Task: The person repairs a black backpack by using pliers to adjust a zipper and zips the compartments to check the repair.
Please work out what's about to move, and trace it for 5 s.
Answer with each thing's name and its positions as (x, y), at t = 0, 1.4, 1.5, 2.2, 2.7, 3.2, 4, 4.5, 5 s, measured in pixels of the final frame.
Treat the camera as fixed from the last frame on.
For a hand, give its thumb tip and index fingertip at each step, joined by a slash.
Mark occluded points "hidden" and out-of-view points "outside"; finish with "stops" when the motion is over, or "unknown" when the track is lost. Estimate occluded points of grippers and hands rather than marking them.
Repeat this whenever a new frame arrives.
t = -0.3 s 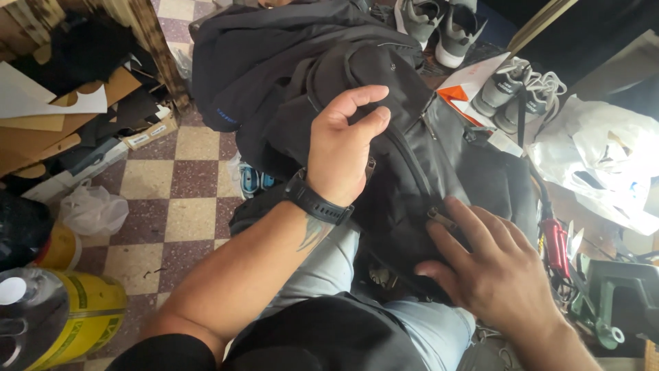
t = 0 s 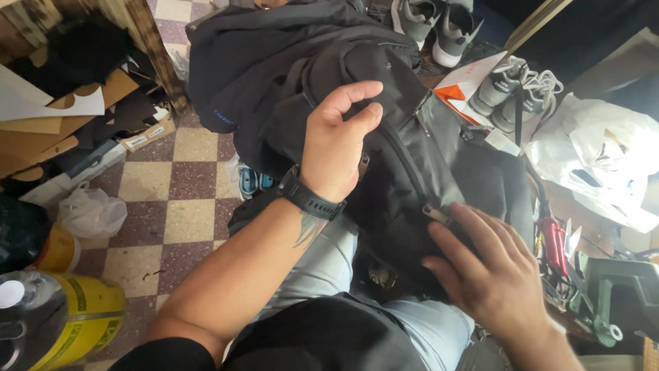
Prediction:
black backpack with silver zipper pulls: (422, 173) (406, 179) (399, 183) (381, 203) (385, 204) (388, 195) (414, 168) (417, 173) (423, 168)
left hand: (378, 108)/(381, 87) (329, 192)/(330, 152) (324, 193)/(324, 154) (275, 195)/(265, 160) (270, 196)/(254, 164) (280, 178)/(290, 176) (372, 74)/(364, 86) (367, 66)/(368, 68) (357, 83)/(360, 76)
right hand: (426, 254)/(442, 225) (382, 265)/(391, 265) (385, 273)/(408, 263) (401, 293)/(407, 277) (407, 283)/(409, 272) (415, 270)/(423, 258) (432, 241)/(435, 222) (430, 220)/(451, 201) (383, 158)/(383, 156)

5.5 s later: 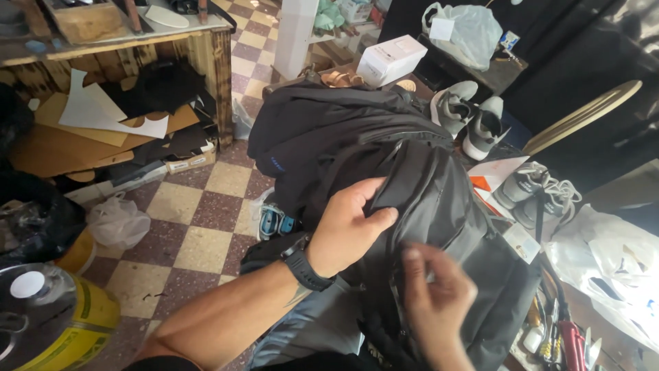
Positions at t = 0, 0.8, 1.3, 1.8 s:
black backpack with silver zipper pulls: (448, 245) (433, 269) (428, 266) (436, 255)
left hand: (392, 210)/(403, 183) (401, 231)/(391, 184) (393, 227)/(386, 183) (383, 191)/(381, 166)
right hand: (413, 249)/(413, 242) (409, 222)/(408, 226) (422, 224)/(425, 205) (394, 319)/(418, 313)

